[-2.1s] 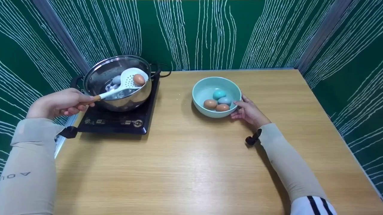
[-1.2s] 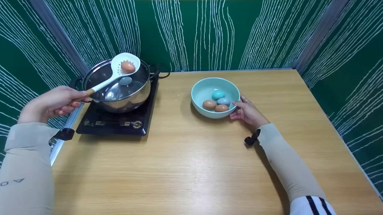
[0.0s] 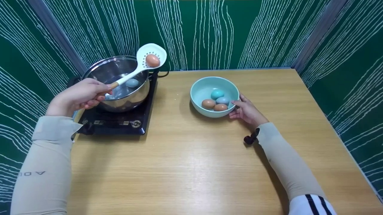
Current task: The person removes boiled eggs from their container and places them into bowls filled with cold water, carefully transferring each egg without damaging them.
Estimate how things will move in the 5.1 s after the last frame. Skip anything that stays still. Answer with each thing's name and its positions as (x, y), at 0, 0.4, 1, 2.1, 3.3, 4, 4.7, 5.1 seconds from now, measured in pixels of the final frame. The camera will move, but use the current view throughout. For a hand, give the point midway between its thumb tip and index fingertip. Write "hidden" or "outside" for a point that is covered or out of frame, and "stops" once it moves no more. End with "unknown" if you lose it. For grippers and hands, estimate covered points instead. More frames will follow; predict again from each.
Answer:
white slotted spoon with wooden handle: (137, 71) (146, 72) (161, 76) (185, 88) (196, 95) (192, 92) (188, 87) (178, 79)
brown egg: (153, 60) (161, 63) (176, 68) (199, 82) (210, 93) (217, 95) (214, 100) (214, 100)
left hand: (121, 90) (130, 91) (144, 94) (170, 105) (183, 110) (182, 106) (176, 102) (164, 96)

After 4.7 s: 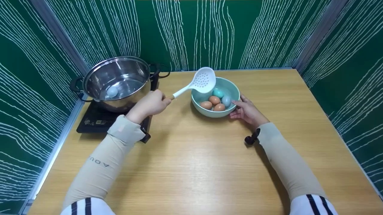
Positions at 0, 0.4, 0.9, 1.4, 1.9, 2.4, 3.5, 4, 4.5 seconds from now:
white slotted spoon with wooden handle: (189, 87) (178, 79) (158, 71) (141, 67) (126, 66) (111, 71) (95, 82) hidden hidden
pale blue-gray egg: (112, 91) (112, 91) (112, 91) (112, 91) (112, 91) (112, 91) (112, 91) (112, 91) (132, 84)
left hand: (176, 102) (165, 96) (144, 92) (127, 89) (114, 90) (99, 92) (88, 98) unknown

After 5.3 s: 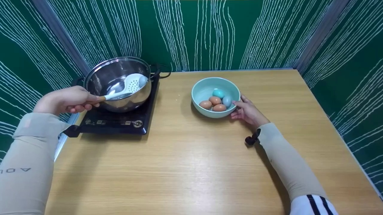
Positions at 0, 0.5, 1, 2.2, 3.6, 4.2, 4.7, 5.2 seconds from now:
white slotted spoon with wooden handle: (122, 93) (117, 84) (114, 76) (136, 67) (174, 72) (186, 82) (191, 91) (199, 100)
pale blue-gray egg: (142, 81) (135, 71) (125, 67) (147, 58) (186, 64) (197, 75) (203, 86) (212, 95)
left hand: (110, 102) (104, 98) (100, 92) (121, 82) (159, 89) (170, 97) (176, 105) (183, 110)

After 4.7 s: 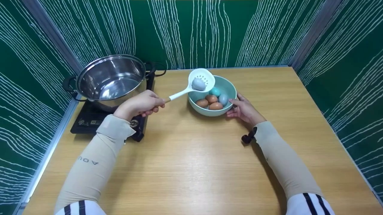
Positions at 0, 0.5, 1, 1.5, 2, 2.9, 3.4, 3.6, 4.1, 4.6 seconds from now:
white slotted spoon with wooden handle: (187, 90) (195, 99) (197, 98) (199, 95) (199, 92) (185, 81) (178, 83) (176, 82) (173, 85) (172, 93)
pale blue-gray egg: (199, 84) (208, 94) (215, 93) (220, 92) (223, 99) stops
left hand: (172, 104) (179, 109) (183, 108) (186, 107) (187, 105) (177, 103) (173, 106) (173, 107) (176, 109) (180, 111)

